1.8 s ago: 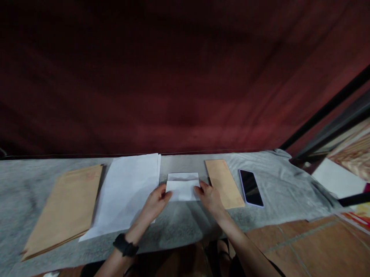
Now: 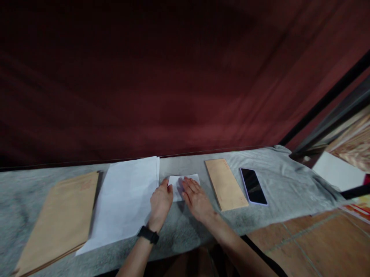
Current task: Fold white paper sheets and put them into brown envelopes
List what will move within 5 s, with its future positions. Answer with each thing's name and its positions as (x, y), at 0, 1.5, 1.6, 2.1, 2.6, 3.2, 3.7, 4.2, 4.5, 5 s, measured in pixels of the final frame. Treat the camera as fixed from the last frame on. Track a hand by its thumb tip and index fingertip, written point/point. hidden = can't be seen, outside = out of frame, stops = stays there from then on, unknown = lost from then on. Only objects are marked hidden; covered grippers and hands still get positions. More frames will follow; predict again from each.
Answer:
folded white paper sheet: (184, 187) (183, 188) (184, 188) (184, 188) (184, 189) (181, 181) (179, 181) (181, 193) stops
left hand: (169, 186)/(168, 182) (170, 186)/(168, 183) (170, 187)/(168, 183) (169, 192)/(172, 182) (171, 193)/(172, 179) (169, 184)/(166, 173) (159, 178)/(153, 171) (169, 194)/(166, 177) (168, 198)/(172, 184) (172, 201)/(174, 187)
right hand: (184, 194)/(181, 182) (185, 193)/(186, 181) (185, 193)/(187, 181) (193, 188)/(195, 177) (182, 197)/(182, 184) (194, 181)/(199, 169) (197, 180)/(197, 183) (196, 192)/(195, 198) (195, 191)/(191, 187) (183, 207)/(179, 193)

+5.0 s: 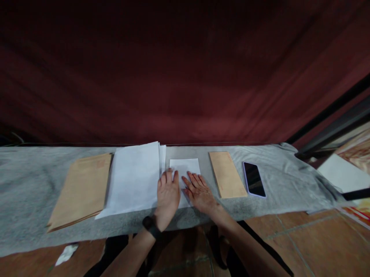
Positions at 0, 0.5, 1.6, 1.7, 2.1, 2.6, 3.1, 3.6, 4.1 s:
folded white paper sheet: (185, 181) (185, 181) (185, 181) (184, 181) (185, 181) (184, 176) (181, 166) (185, 177) (185, 182)
left hand: (176, 185)/(179, 173) (183, 187)/(183, 175) (189, 204)/(188, 186) (190, 208)/(188, 187) (182, 210)/(189, 192) (172, 190)/(180, 184) (167, 166)/(167, 163) (177, 184)/(171, 171) unknown
right hand: (186, 191)/(183, 179) (190, 191)/(186, 178) (190, 189)/(188, 177) (192, 187)/(191, 175) (197, 185)/(197, 172) (202, 183)/(195, 174) (202, 173)/(202, 176) (201, 179)/(200, 177) (187, 198)/(183, 185)

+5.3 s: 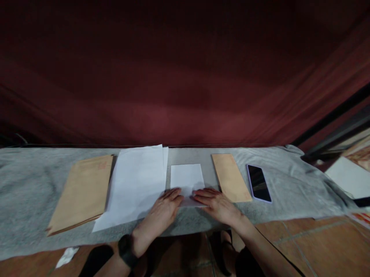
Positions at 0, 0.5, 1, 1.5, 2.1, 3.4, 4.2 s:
left hand: (177, 206)/(186, 200) (175, 205)/(178, 206) (175, 187)/(169, 193) (171, 181)/(171, 186) (171, 178)/(171, 179) stops
right hand: (200, 208)/(191, 199) (202, 196)/(203, 200) (202, 186)/(204, 191) (201, 179)/(203, 181) (201, 177)/(204, 176) (186, 186)/(187, 174) (188, 185)/(190, 173)

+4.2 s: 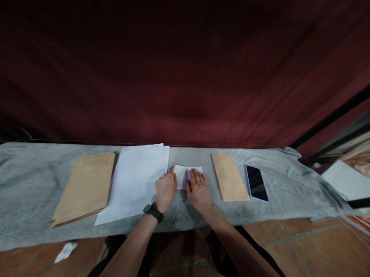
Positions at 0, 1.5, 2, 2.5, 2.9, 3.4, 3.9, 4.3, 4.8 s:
left hand: (173, 174)/(171, 174) (194, 184)/(189, 172) (187, 187)/(185, 174) (185, 191)/(190, 174) (187, 189)/(189, 176) (187, 184)/(186, 172) (184, 181)/(180, 170) (185, 183)/(185, 170) (182, 182)/(179, 170)
right hand: (188, 183)/(190, 172) (190, 187)/(187, 173) (197, 185)/(199, 173) (187, 189)/(187, 175) (189, 189)/(191, 176) (192, 189)/(192, 176) (198, 186)/(201, 175) (189, 179)/(188, 169) (193, 179)/(199, 168)

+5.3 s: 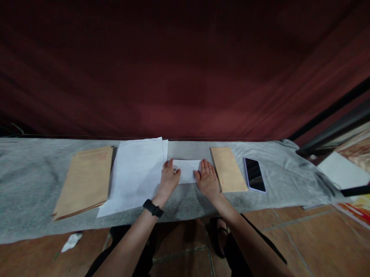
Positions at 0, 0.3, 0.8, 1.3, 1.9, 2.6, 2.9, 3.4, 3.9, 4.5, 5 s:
folded white paper sheet: (187, 172) (186, 170) (203, 162) (190, 171) (189, 175) stops
left hand: (177, 170)/(174, 160) (176, 168)/(168, 154) (190, 169)/(182, 159) (177, 173)/(175, 155) (178, 175)/(183, 162) (187, 181)/(181, 168) (183, 181)/(178, 169) (188, 187)/(187, 172) (189, 187)/(178, 172) (187, 189)/(178, 173) (161, 172)/(152, 161)
right hand: (197, 173)/(202, 162) (189, 177)/(193, 161) (209, 161)/(205, 156) (204, 171)/(204, 168) (199, 175)/(197, 165) (196, 178)/(201, 165) (200, 177)/(204, 166) (191, 182)/(193, 169) (195, 182)/(201, 168) (187, 178)/(187, 167) (188, 178)/(190, 166)

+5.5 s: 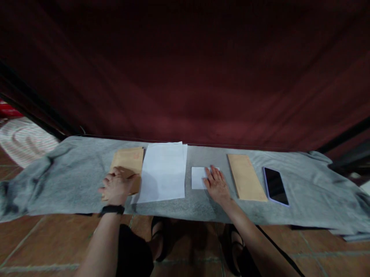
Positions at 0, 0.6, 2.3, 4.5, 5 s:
brown envelope: (127, 162) (128, 149) (197, 182) (205, 197) (207, 195)
right hand: (205, 180)/(207, 169) (206, 178)/(207, 170) (213, 184)/(208, 182) unknown

